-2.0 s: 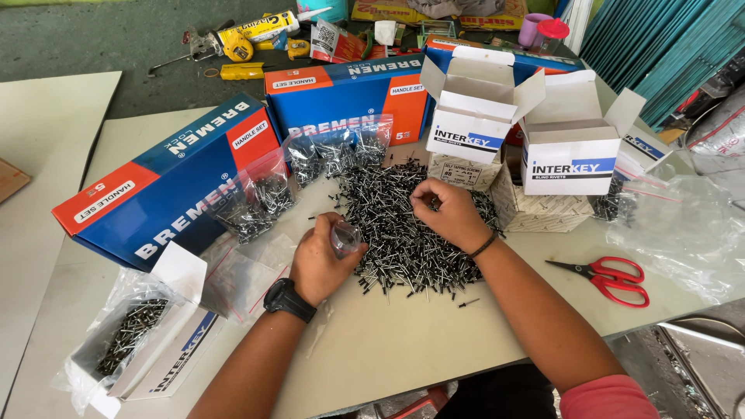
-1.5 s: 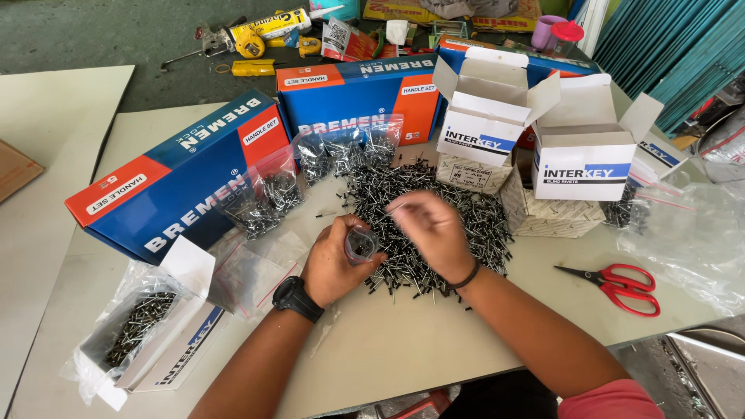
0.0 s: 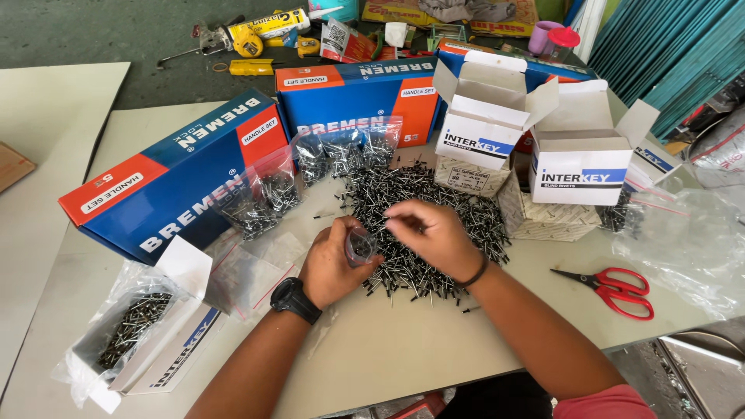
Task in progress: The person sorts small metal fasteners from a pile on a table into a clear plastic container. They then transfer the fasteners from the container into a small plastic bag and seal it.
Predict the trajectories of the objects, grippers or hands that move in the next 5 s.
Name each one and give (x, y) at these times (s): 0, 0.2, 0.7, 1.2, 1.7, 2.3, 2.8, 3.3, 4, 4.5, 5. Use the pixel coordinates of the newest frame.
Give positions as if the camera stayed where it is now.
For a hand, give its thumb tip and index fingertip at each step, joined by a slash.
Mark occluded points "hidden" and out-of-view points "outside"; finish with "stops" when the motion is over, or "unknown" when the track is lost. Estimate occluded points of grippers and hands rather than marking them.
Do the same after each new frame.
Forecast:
right hand: (393, 224)/(384, 214) (392, 220)/(379, 207) (412, 215)/(409, 212) (413, 208)/(411, 201) (404, 217)/(401, 202) (420, 213)/(417, 209) (408, 216)/(396, 198) (417, 214)/(416, 211) (423, 206)/(422, 202) (420, 215)/(420, 205) (387, 228)/(388, 219)

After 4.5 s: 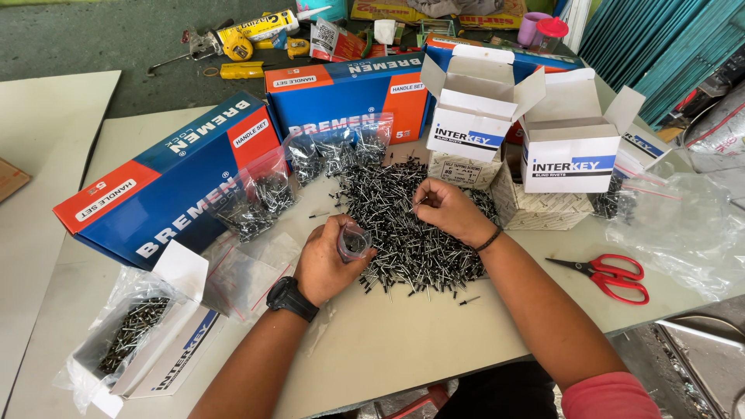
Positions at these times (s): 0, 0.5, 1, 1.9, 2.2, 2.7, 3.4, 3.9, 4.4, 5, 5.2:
small clear plastic zip bag: (354, 242) (354, 242) (354, 241) (341, 236) (335, 234) (334, 209) (349, 231) (302, 204) (336, 218) (335, 213) (340, 216)
left hand: (374, 250)/(353, 222) (374, 252)/(355, 223) (375, 259)/(352, 221) (367, 241)/(343, 218) (361, 235)/(338, 219) (358, 216)/(338, 194) (370, 244)/(351, 218) (330, 205)/(302, 194) (361, 227)/(336, 204) (363, 227)/(332, 200) (364, 229)/(342, 207)
right hand: (414, 210)/(414, 200) (381, 224)/(381, 214) (412, 225)/(409, 223) (415, 226)/(404, 209) (411, 225)/(404, 214) (406, 222)/(401, 214) (397, 220)/(393, 215) (411, 197)/(411, 186) (357, 208)/(355, 187) (435, 203)/(431, 197) (437, 192)/(428, 191)

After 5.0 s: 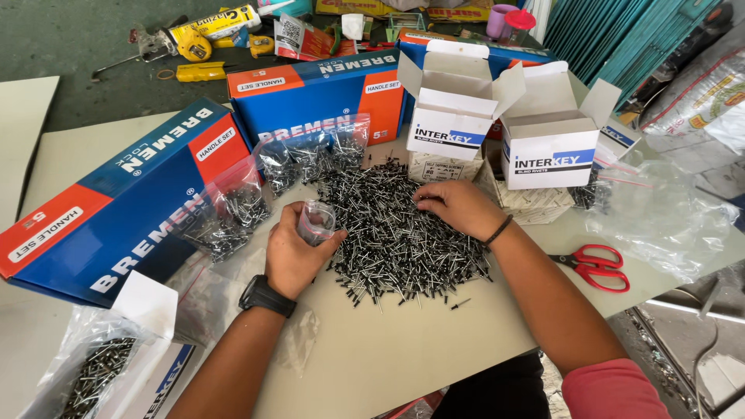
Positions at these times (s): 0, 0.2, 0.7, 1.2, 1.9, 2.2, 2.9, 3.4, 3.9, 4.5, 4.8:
small clear plastic zip bag: (315, 222) (321, 226) (325, 233) (327, 232) (326, 232) (327, 231) (311, 218) (332, 235) stops
left hand: (346, 235)/(310, 209) (347, 238)/(322, 215) (354, 246)/(330, 221) (354, 246)/(329, 220) (351, 244)/(328, 223) (351, 245)/(328, 222) (341, 231)/(316, 211) (358, 250)/(338, 224) stops
right hand: (419, 205)/(414, 199) (420, 194)/(411, 193) (403, 200)/(397, 190) (346, 221)/(331, 202) (405, 207)/(399, 202) (395, 193)/(387, 191) (409, 227)/(412, 219) (416, 195)/(412, 193) (361, 226)/(351, 210) (412, 216)/(410, 215) (404, 209)/(399, 211)

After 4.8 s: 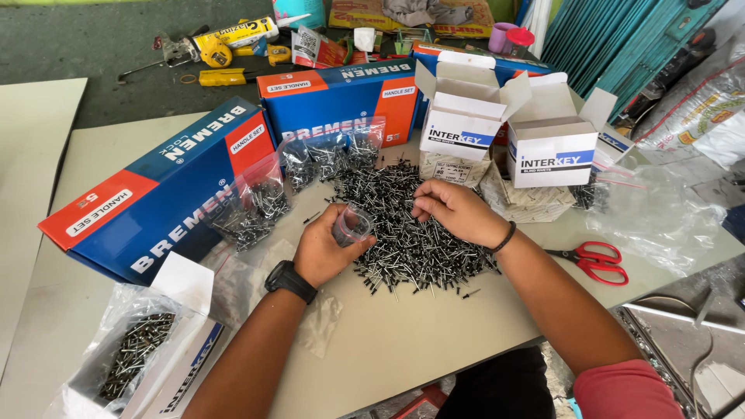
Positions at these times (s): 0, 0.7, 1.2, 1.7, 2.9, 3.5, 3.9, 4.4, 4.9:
right hand: (420, 202)/(414, 204) (456, 241)/(451, 225) (427, 205)/(421, 201) (420, 193)/(419, 190) (424, 226)/(422, 224) (397, 185)/(392, 181) (420, 232)/(418, 224) (416, 223)/(415, 216) (430, 182)/(430, 167)

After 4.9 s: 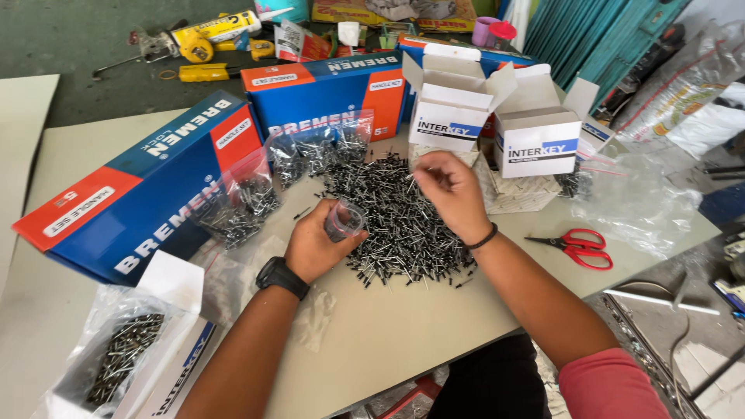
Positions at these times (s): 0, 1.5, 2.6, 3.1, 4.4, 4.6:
black and silver blind rivet: hidden hidden (412, 201) (385, 182) hidden hidden
right hand: (419, 174)/(419, 158) (419, 228)/(419, 222) (415, 199)/(410, 194) (399, 181)/(393, 174) (367, 209)/(353, 196) (406, 206)/(395, 197)

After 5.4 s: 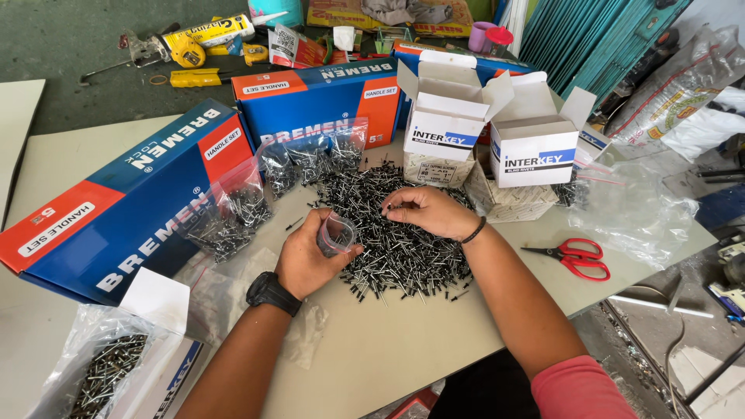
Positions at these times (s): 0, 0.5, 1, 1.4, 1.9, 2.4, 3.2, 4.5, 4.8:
black and silver blind rivet: hidden hidden hidden hidden (391, 217) (442, 182) hidden hidden hidden
right hand: (386, 213)/(384, 214) (401, 177)/(397, 175) (377, 197)/(366, 188) (389, 234)/(389, 233) (391, 208)/(389, 204) (432, 183)/(455, 165) (381, 236)/(381, 223) (382, 222)/(377, 219) (382, 230)/(377, 224)

